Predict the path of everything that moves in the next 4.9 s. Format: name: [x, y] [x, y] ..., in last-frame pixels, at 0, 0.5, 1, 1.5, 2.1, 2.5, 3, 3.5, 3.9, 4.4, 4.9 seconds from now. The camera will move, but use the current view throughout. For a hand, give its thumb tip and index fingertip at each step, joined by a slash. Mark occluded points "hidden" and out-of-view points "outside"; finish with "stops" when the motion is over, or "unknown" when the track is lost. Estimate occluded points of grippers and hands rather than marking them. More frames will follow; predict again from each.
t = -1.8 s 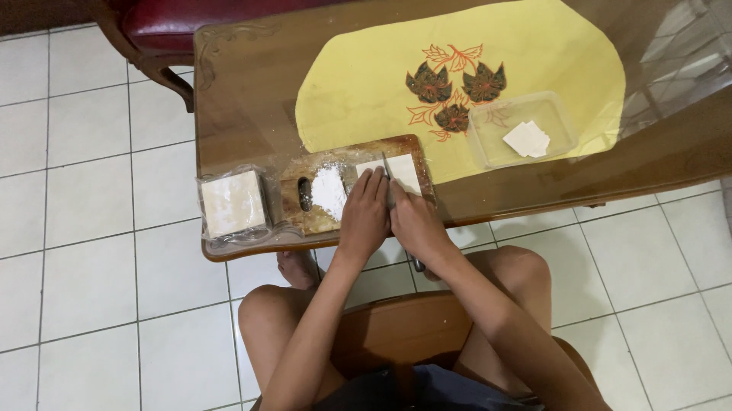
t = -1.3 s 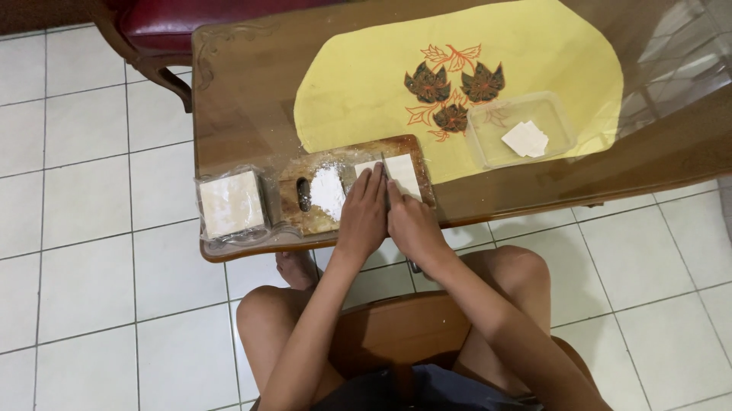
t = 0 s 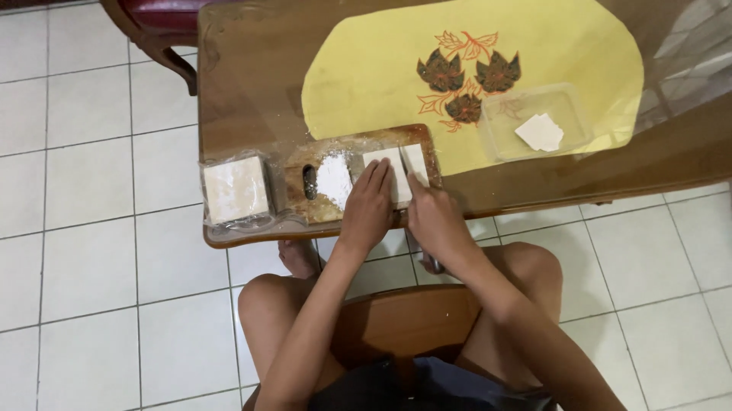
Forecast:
kitchen knife with dark handle: [411, 185] [399, 191] [400, 192] [399, 190] [396, 180] [399, 192] stops
right hand: [413, 205]/[406, 178] [405, 214]/[399, 186] [405, 213]/[399, 186] [404, 214]/[399, 186] [400, 197]/[396, 170] [405, 215]/[400, 187] stops

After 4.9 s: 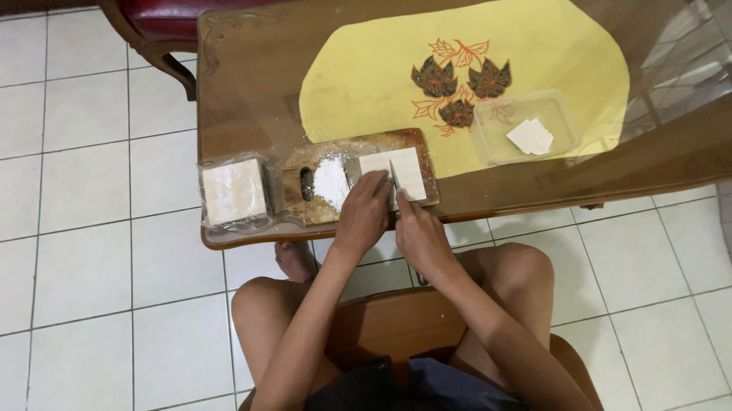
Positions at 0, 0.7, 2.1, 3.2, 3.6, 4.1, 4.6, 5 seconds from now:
kitchen knife with dark handle: [398, 196] [395, 191] [398, 198] [399, 211] [400, 209] [397, 198] [405, 224] [405, 227]
right hand: [404, 220]/[397, 194] [400, 211]/[394, 183] [404, 219]/[399, 193] [406, 237]/[401, 211] [408, 238]/[402, 210] [402, 225]/[399, 195] [414, 246]/[407, 220] [415, 248]/[408, 221]

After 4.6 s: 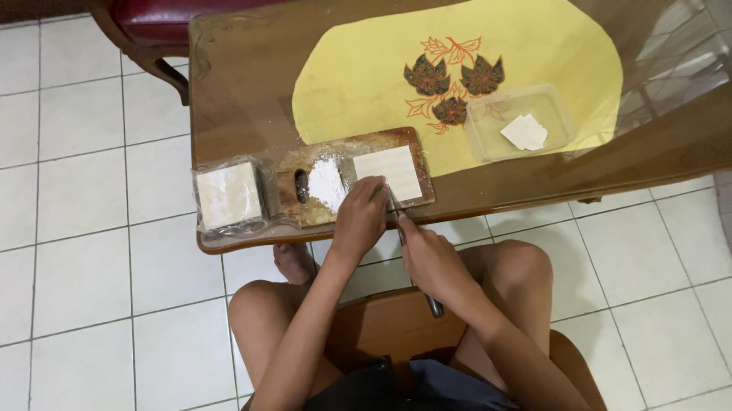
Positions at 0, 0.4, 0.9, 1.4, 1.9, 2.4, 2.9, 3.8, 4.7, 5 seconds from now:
kitchen knife with dark handle: [400, 224] [400, 226] [400, 190] [434, 173] [437, 169] [447, 167] [443, 171] [449, 157] stops
thin stack of dough wrappers: [387, 176] [387, 176] [386, 176] [387, 177] [387, 177] [403, 177] [402, 177] [399, 172] [396, 167] [395, 167]
left hand: [386, 198]/[387, 191] [386, 199]/[387, 192] [377, 195]/[381, 183] [383, 187]/[366, 155] [375, 185]/[365, 160] [404, 166]/[400, 151] [405, 170]/[388, 150] [395, 157]/[391, 147] [391, 166]/[397, 158] [395, 169]/[395, 155]
right hand: [411, 245]/[402, 220] [411, 247]/[403, 220] [403, 198]/[395, 174] [418, 187]/[433, 158] [409, 192]/[444, 152] [425, 182]/[458, 149] [413, 197]/[453, 154] [413, 177]/[459, 132] [408, 174]/[454, 130] [410, 173]/[452, 131]

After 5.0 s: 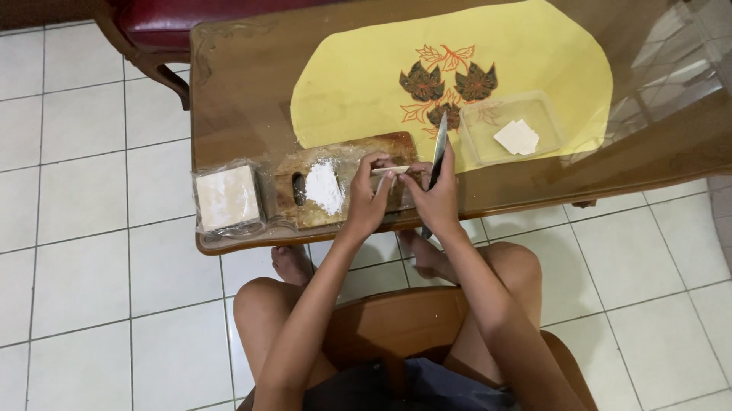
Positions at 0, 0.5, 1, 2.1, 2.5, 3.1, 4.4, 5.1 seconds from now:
kitchen knife with dark handle: [438, 161] [438, 159] [439, 162] [426, 169] [424, 170] [413, 173] [415, 172] [452, 176]
left hand: [390, 171]/[390, 158] [386, 169]/[389, 162] [379, 165]/[386, 163] [375, 166]/[377, 161] [378, 167]/[382, 165] [377, 168]/[377, 171] [386, 175]/[383, 176] [369, 168]/[357, 159]
right hand: [405, 176]/[446, 135] [402, 173]/[443, 133] [400, 171]/[445, 130] [394, 187]/[426, 137] [398, 189]/[428, 135] [396, 194]/[419, 138] [395, 196]/[419, 139] [410, 183]/[455, 133]

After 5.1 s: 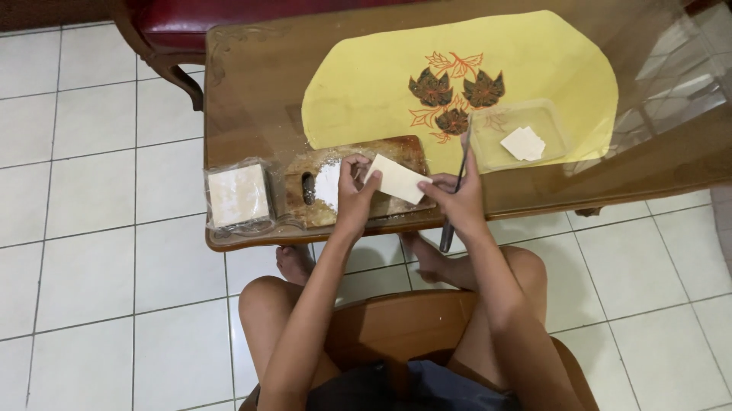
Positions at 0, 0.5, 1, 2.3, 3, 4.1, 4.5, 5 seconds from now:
kitchen knife with dark handle: [460, 179] [461, 188] [456, 169] [523, 154] [462, 174] [424, 202] [423, 201] [407, 205]
thin stack of dough wrappers: [397, 179] [402, 185] [401, 180] [447, 156] [402, 187] [391, 187] [390, 187] [397, 185]
left hand: [378, 170]/[367, 161] [387, 183]/[385, 168] [379, 183]/[385, 175] [373, 179]/[372, 177] [404, 220]/[392, 173] [388, 204]/[380, 176] [387, 204]/[381, 177] [393, 191]/[377, 165]
right hand: [418, 186]/[463, 138] [427, 177]/[459, 144] [420, 179]/[461, 137] [470, 157]/[541, 106] [420, 182]/[448, 117] [405, 211]/[427, 186] [417, 211]/[424, 195] [405, 221]/[411, 206]

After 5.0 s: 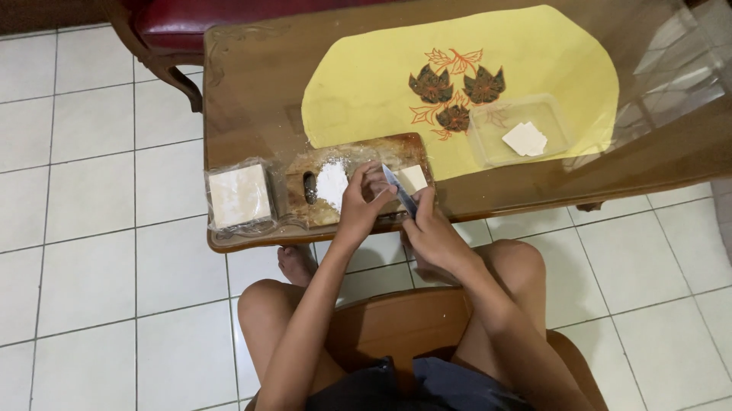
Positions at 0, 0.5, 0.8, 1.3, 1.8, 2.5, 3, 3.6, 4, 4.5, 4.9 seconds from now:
left hand: [395, 190]/[378, 164] [385, 180]/[375, 162] [392, 201]/[392, 183] [396, 203]/[391, 186] [395, 203]/[391, 186] [386, 204]/[396, 189] [390, 206]/[396, 187] stops
right hand: [408, 219]/[413, 204] [422, 203]/[417, 172] [414, 219]/[408, 174] [411, 221]/[404, 184] [414, 222]/[404, 186] [413, 225]/[404, 185] stops

